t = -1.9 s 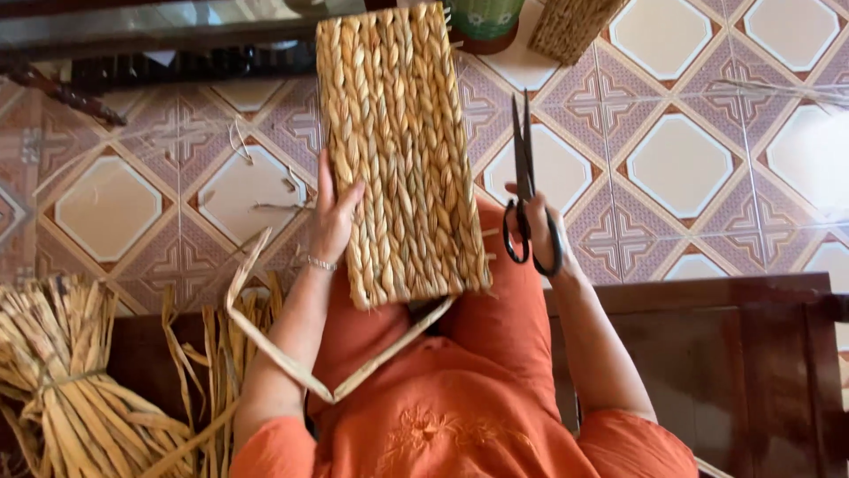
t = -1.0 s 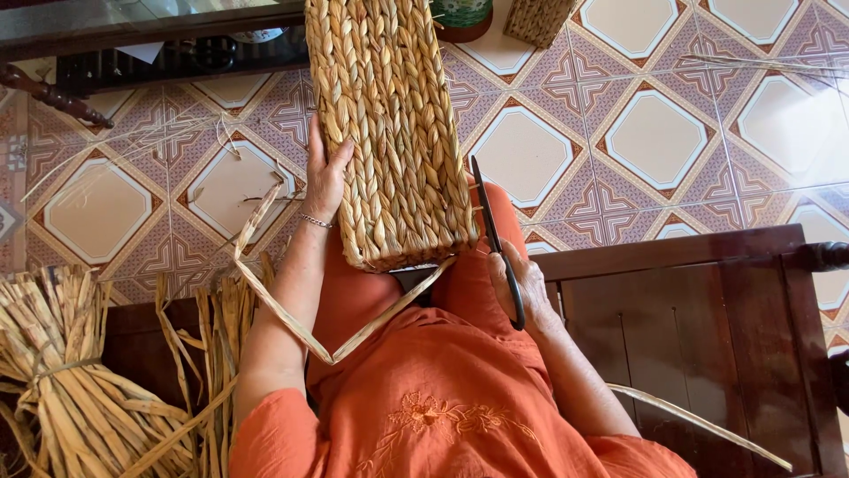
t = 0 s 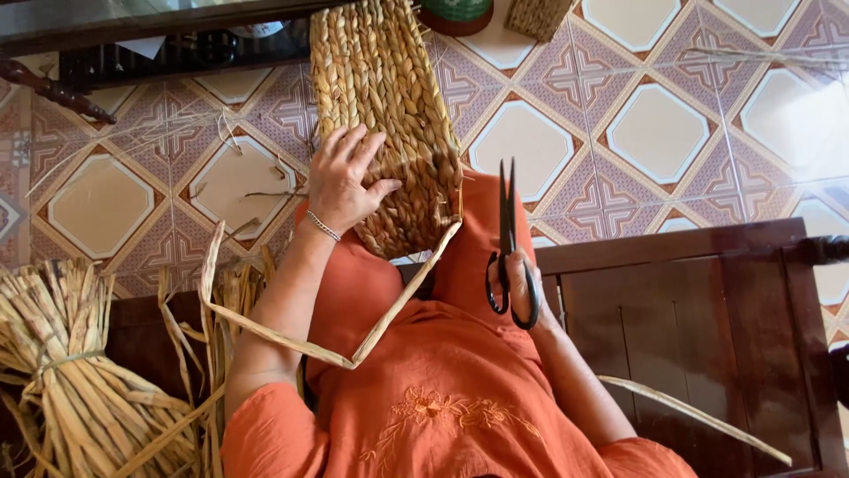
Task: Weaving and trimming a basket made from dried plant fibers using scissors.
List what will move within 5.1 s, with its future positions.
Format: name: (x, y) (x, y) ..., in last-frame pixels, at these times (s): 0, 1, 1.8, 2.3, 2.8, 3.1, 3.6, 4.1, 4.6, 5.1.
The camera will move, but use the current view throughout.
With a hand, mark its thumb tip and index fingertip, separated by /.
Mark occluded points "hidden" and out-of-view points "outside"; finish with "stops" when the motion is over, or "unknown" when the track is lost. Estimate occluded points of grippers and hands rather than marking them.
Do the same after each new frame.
rectangular woven basket: (386, 130) (372, 141) (383, 137) (347, 150) (369, 170) (390, 191) (394, 215) stops
black scissors: (509, 247) (555, 221) (495, 201) (488, 169) (580, 211) (635, 294) (604, 315) (589, 277) stops
left hand: (398, 189)/(380, 137) (308, 158)/(296, 124) (307, 146)/(290, 109) (417, 130)/(412, 121) (417, 124)/(413, 123) (426, 142)/(430, 134) (442, 153)/(444, 152) (439, 159)/(444, 155) (431, 168)/(438, 165) (435, 174)/(441, 166)
right hand: (521, 254)/(495, 271) (539, 235)/(564, 218) (484, 215)/(494, 200) (466, 195)/(479, 169) (556, 234)/(580, 213) (609, 309)/(651, 298) (593, 338)/(623, 317) (461, 180)/(451, 163) (456, 180)/(440, 161) (455, 188)/(441, 169)

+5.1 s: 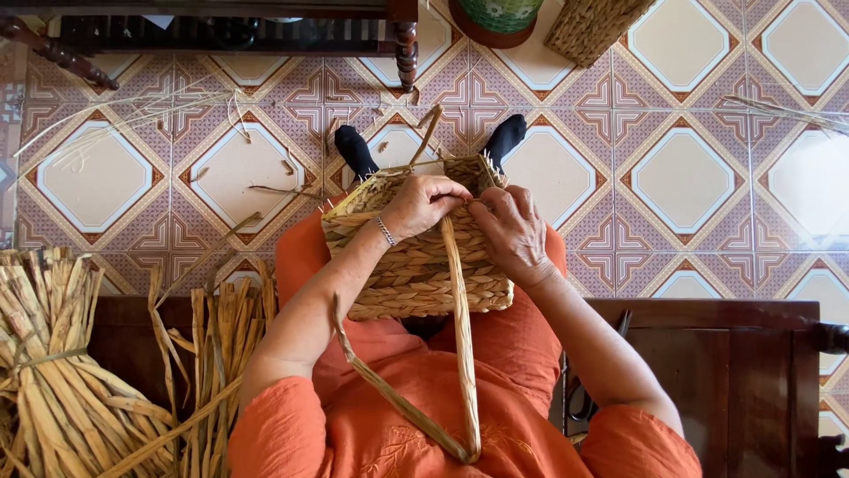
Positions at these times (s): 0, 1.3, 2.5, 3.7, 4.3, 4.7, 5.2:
rectangular woven basket: (418, 243) (413, 241) (440, 231) (451, 228) (453, 227) (466, 220) (420, 207)
left hand: (463, 204)/(471, 197) (470, 199)/(485, 192) (384, 193)/(385, 188) (374, 225)/(381, 214) (370, 193)/(367, 184) (389, 184)/(387, 178) (300, 163)/(257, 152)
right hand: (482, 223)/(473, 204) (493, 223)/(487, 201) (410, 209)/(403, 194) (408, 234)/(383, 214) (406, 206)/(398, 196) (417, 176)/(422, 175) (556, 125)/(551, 153)

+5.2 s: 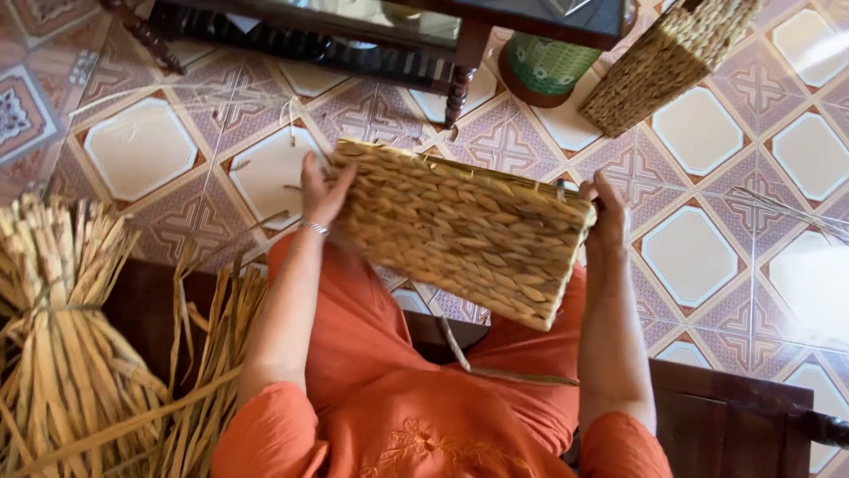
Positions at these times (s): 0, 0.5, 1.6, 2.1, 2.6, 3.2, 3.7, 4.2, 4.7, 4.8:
rectangular woven basket: (458, 228) (448, 250) (463, 253) (456, 255) (455, 259) (466, 260) (469, 259) (477, 261) stops
left hand: (351, 167)/(312, 150) (337, 219)/(323, 201) (566, 226)/(574, 225) (533, 243)/(553, 233) (494, 208)/(497, 199) (470, 201)/(464, 198) (439, 190)/(443, 184) (429, 199)/(440, 198) (422, 216)/(437, 202) (419, 220)/(439, 203)
right hand: (601, 175)/(592, 200) (604, 207)/(583, 238) (592, 248)/(591, 234) (581, 252)/(583, 237) (588, 251)/(592, 231) (519, 243)/(512, 216) (522, 241)/(506, 221) (463, 225)/(455, 202) stops

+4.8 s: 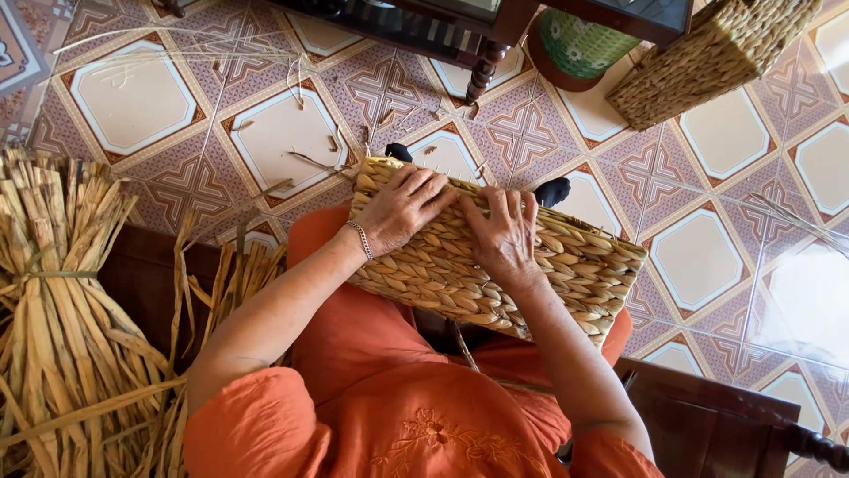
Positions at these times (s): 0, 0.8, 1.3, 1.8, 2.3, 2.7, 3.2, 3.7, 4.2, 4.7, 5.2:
rectangular woven basket: (494, 258) (493, 256) (496, 254) (497, 252) (497, 251) (499, 249) (501, 244) (499, 239) (440, 207) (498, 301) (494, 309)
left hand: (431, 206)/(454, 191) (415, 170)/(415, 154) (411, 161)/(407, 156) (414, 183)/(420, 179) (396, 191)/(420, 180) (399, 180)/(415, 173) (396, 150)/(398, 151) (360, 137)/(370, 125) (325, 143)/(309, 122) (380, 319)/(379, 271) (324, 269)/(332, 256)
right hand: (474, 215)/(466, 194) (497, 214)/(495, 193) (500, 219)/(484, 196) (446, 188)/(437, 163) (445, 195)/(426, 173) (446, 190)/(428, 170) (438, 164)/(445, 168) (435, 162)/(445, 181) (547, 186)/(551, 217) (652, 250)/(593, 270) (657, 270)/(659, 257)

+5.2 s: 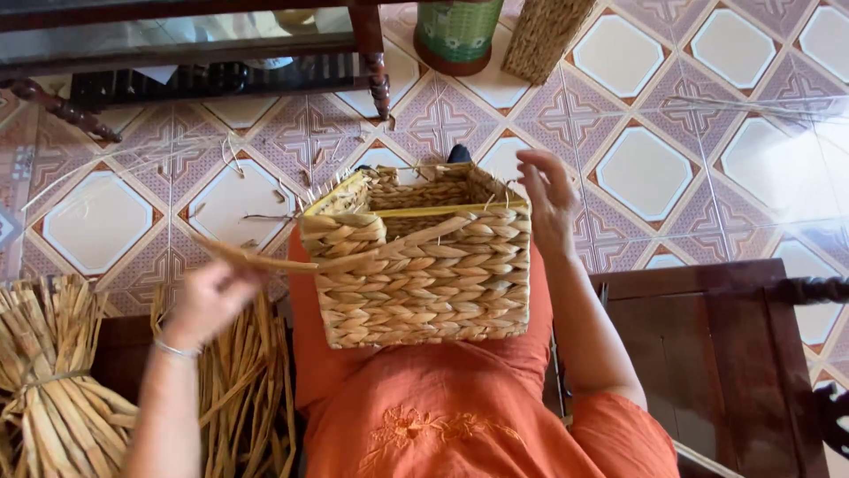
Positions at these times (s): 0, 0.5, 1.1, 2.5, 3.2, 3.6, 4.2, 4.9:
rectangular woven basket: (415, 259) (421, 270) (425, 266) (444, 263) (440, 246) (444, 251) (443, 247) (424, 230)
left hand: (258, 280)/(263, 268) (482, 215)/(498, 199) (482, 227)/(481, 219) (384, 217)/(382, 213) (357, 233)/(360, 218) (364, 223)/(358, 222) (356, 210)/(354, 202) (255, 207)/(274, 208)
right hand: (527, 170)/(524, 158) (522, 228)/(519, 216) (508, 246)/(504, 228) (413, 250)/(391, 225) (403, 245)/(382, 220) (392, 232)/(381, 210) (396, 208)/(399, 183) (619, 105)/(589, 138)

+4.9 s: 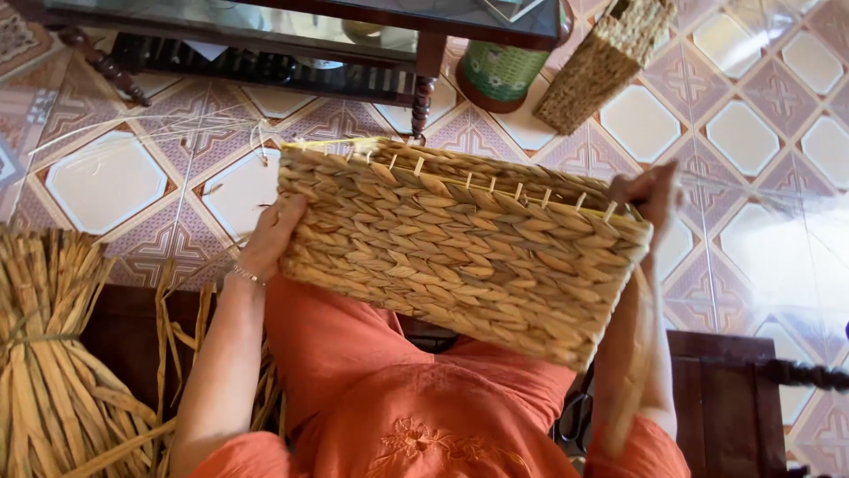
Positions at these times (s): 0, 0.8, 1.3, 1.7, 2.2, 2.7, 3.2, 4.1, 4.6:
rectangular woven basket: (458, 246) (431, 252) (427, 251) (425, 247) (420, 250) (423, 254) stops
left hand: (294, 194)/(308, 197) (310, 230)/(305, 240) (522, 216)/(532, 201) (511, 223)/(524, 215) (491, 240)/(506, 227) (475, 233)/(503, 228) (484, 217)/(483, 213) (476, 232)/(503, 217) (476, 214)/(474, 207)
right hand: (673, 160)/(637, 186) (583, 198)/(571, 200) (556, 228)/(553, 218) (549, 247)/(541, 223) (543, 245)/(532, 228) (543, 243)/(539, 225) (510, 240)/(509, 219) (516, 245)/(510, 236) (512, 242)/(512, 220)

